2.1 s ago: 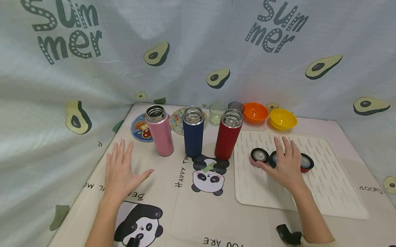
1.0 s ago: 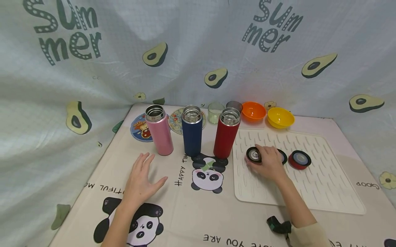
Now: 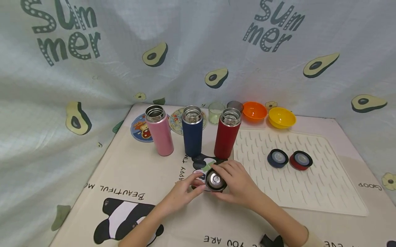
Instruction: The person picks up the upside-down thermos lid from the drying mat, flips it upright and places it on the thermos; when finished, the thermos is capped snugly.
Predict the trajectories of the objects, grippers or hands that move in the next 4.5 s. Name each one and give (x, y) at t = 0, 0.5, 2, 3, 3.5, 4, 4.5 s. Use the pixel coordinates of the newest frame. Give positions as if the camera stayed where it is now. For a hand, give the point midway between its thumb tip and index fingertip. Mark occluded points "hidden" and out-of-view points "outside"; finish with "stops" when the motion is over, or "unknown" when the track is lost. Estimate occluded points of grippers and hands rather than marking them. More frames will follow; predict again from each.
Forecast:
pink thermos lid with steel top: (215, 180) (211, 189) (195, 177) (206, 184) (211, 176) (211, 170) (205, 157)
left hand: (202, 180) (203, 185) (187, 179) (199, 189) (184, 169) (142, 134) (155, 132)
right hand: (209, 179) (203, 188) (206, 184) (201, 182) (205, 176) (205, 170) (199, 158)

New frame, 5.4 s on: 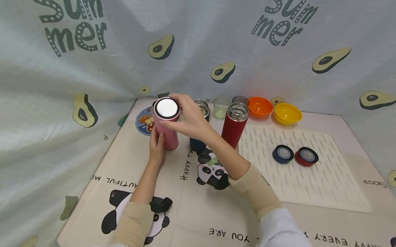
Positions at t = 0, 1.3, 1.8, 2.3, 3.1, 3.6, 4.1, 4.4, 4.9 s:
pink thermos lid with steel top: (167, 110) (160, 103) stops
right hand: (163, 111) (155, 100) stops

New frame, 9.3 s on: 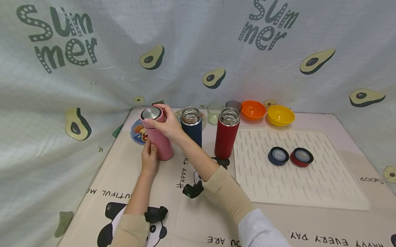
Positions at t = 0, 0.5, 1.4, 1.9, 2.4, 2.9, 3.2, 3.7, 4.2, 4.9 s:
navy blue thermos lid: (278, 156) (278, 156) (278, 156) (278, 156) (278, 156) (278, 156) (278, 156) (278, 156) (278, 155) (259, 151)
left hand: (150, 136) (150, 136) (150, 136) (150, 136) (151, 136) (151, 138) (153, 141) (151, 157) (178, 187) (188, 177)
right hand: (148, 113) (149, 114) (149, 112) (149, 115) (156, 118) (171, 146) (197, 157) (267, 148) (275, 153) (255, 152)

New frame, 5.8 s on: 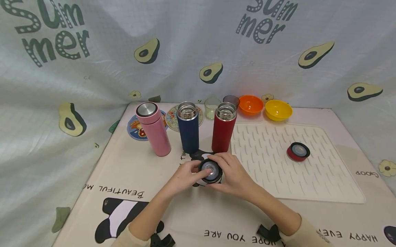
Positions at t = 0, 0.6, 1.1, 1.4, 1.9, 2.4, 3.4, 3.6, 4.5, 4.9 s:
navy blue thermos lid: (210, 172) (211, 166) (214, 174) (213, 166) (206, 132) (185, 108) stops
left hand: (206, 168) (205, 164) (209, 171) (203, 161) (176, 123) (179, 130) (182, 132) stops
right hand: (206, 171) (211, 164) (206, 171) (207, 164) (201, 131) (182, 107) stops

